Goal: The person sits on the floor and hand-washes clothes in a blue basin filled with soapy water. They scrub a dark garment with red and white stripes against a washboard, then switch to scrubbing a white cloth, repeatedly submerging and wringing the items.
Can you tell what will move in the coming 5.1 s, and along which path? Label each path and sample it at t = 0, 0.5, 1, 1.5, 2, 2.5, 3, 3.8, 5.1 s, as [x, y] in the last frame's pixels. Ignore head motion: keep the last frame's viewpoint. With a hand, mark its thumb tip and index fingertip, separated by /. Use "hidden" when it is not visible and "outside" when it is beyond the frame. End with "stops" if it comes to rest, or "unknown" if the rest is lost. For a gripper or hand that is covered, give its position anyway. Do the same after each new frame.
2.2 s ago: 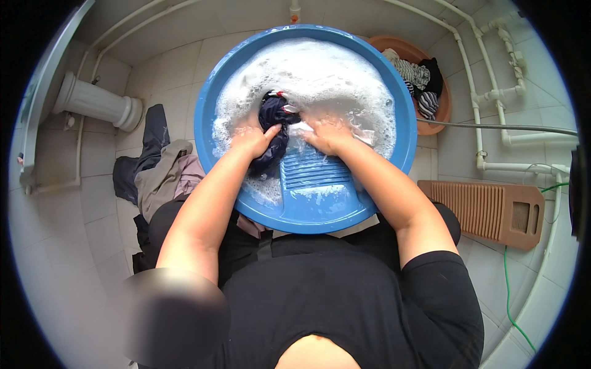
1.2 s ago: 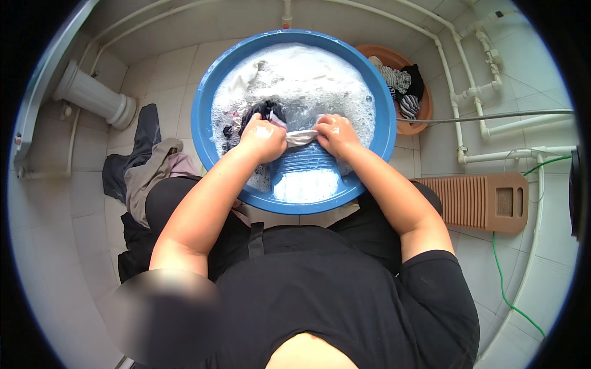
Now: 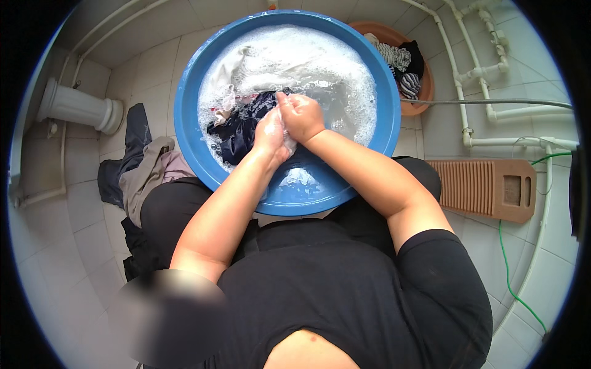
navy and white garment with red stripes: [251, 125] [252, 123] [265, 112] [259, 110] [256, 114] [260, 122] [260, 111] stops
left hand: [276, 101]/[288, 104] [273, 107]/[283, 113] [273, 98]/[277, 100] [258, 96]/[267, 102] [272, 101]/[279, 107] [274, 100]/[291, 104] [266, 101]/[264, 92] [268, 101]/[276, 110] [261, 96]/[277, 102]
right hand: [273, 101]/[278, 111] [269, 119]/[275, 125] [309, 95]/[320, 94] [247, 153]/[255, 143] [264, 129]/[273, 136] [289, 105]/[292, 112] [309, 104]/[315, 94] [261, 139]/[268, 141] [246, 150]/[255, 143]

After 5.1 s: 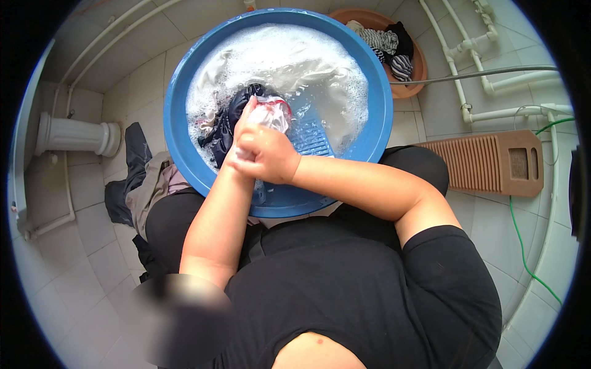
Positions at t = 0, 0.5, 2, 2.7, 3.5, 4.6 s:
navy and white garment with red stripes: [248, 117] [248, 116] [250, 119] [245, 117] [244, 113] [258, 112]
left hand: [251, 99]/[267, 103] [263, 104]/[268, 114] [261, 100]/[279, 105] [251, 101]/[261, 116] [253, 103]/[263, 102] [255, 102]/[258, 94]
right hand: [239, 155]/[248, 147] [254, 137]/[266, 141] [273, 113]/[277, 115] [263, 122]/[272, 123] [263, 100]/[272, 100] [300, 103]/[307, 98]

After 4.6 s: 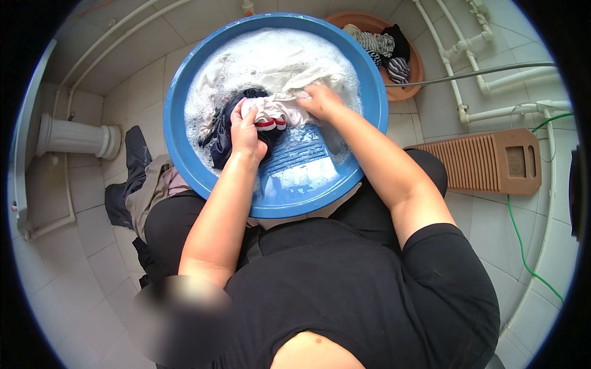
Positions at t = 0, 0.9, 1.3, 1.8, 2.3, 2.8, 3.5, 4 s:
navy and white garment with red stripes: [254, 115] [251, 125] [257, 119] [246, 122] [240, 124] [256, 126] [273, 109] [285, 82]
left hand: [250, 105]/[253, 98] [268, 108]/[286, 109] [250, 107]/[254, 102] [254, 106]/[268, 106] [265, 110]/[280, 116] [224, 108]/[211, 108] [248, 96]/[258, 90] [181, 100]/[180, 99]
right hand: [295, 105]/[302, 100] [276, 108]/[282, 113] [296, 115]/[300, 96] [247, 167]/[252, 157] [266, 122]/[272, 124] [273, 137]/[266, 112] [279, 120]/[271, 93] [358, 28]/[353, 24]

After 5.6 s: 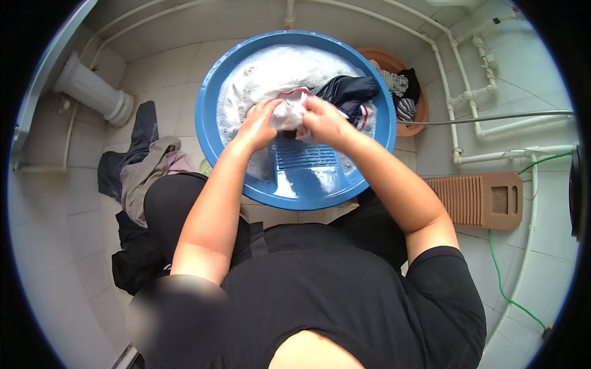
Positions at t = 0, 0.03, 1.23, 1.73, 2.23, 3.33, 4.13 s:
navy and white garment with red stripes: [323, 103] [326, 103] [306, 127] [306, 129] [312, 116] [307, 121] [323, 115]
left hand: [273, 126]/[278, 105] [277, 128]/[281, 103] [289, 119]/[283, 117] [280, 100]/[289, 100] [281, 108]/[293, 114] [284, 106]/[295, 104] [283, 111]/[290, 116]
right hand: [302, 118]/[294, 118] [300, 110]/[291, 111] [323, 109]/[335, 115] [293, 103]/[295, 101] [270, 131]/[278, 136] [319, 106]/[325, 103] [281, 124]/[286, 131]

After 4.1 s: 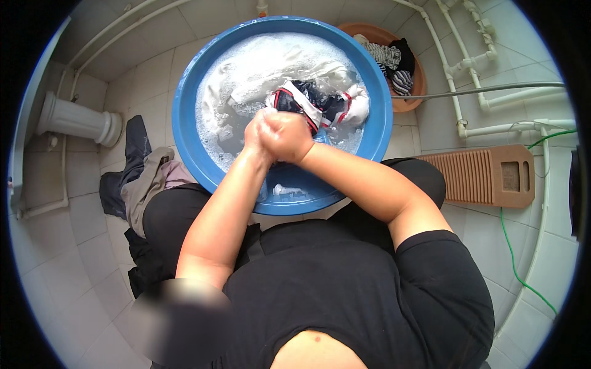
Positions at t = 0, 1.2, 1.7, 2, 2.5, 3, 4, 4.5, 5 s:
navy and white garment with red stripes: [307, 106] [306, 106] [305, 108] [303, 107] [294, 110] [306, 103] [285, 111] [278, 113] [273, 106]
left hand: [264, 108]/[272, 111] [251, 103]/[265, 100] [255, 110]/[263, 116] [259, 106]/[266, 112] [264, 98]/[271, 94] [262, 101]/[271, 100] [241, 101]/[234, 98] [239, 101]/[239, 96] [267, 119]/[264, 111]
right hand: [260, 126]/[268, 131] [247, 129]/[256, 122] [247, 145]/[259, 147] [257, 133]/[266, 136] [308, 82]/[322, 78] [256, 126]/[261, 119] [317, 103]/[325, 94] [311, 95]/[316, 93] [309, 87]/[303, 92]

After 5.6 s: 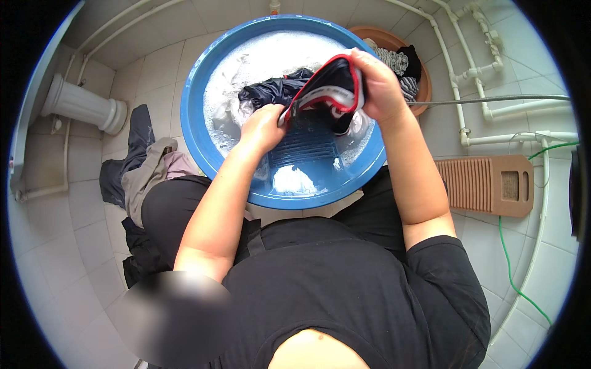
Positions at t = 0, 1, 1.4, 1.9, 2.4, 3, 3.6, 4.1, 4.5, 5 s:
navy and white garment with red stripes: [303, 95] [300, 93] [300, 98] [307, 109] [298, 108] [303, 110] [302, 109] [297, 104] [300, 122] [286, 16]
left hand: [292, 124]/[289, 108] [277, 93]/[287, 99] [283, 101]/[294, 106] [275, 105]/[283, 113] [265, 101]/[269, 94] [278, 99]/[294, 111] [274, 87]/[281, 93] [280, 125]/[269, 100] [298, 101]/[295, 82] [304, 115]/[247, 70]
right hand: [355, 52]/[340, 57] [283, 127]/[286, 115] [282, 112]/[290, 117] [264, 144]/[275, 144] [314, 112]/[326, 111] [265, 151]/[276, 145] [318, 85]/[331, 82] [319, 111]/[330, 87] [291, 96]/[284, 86] unknown

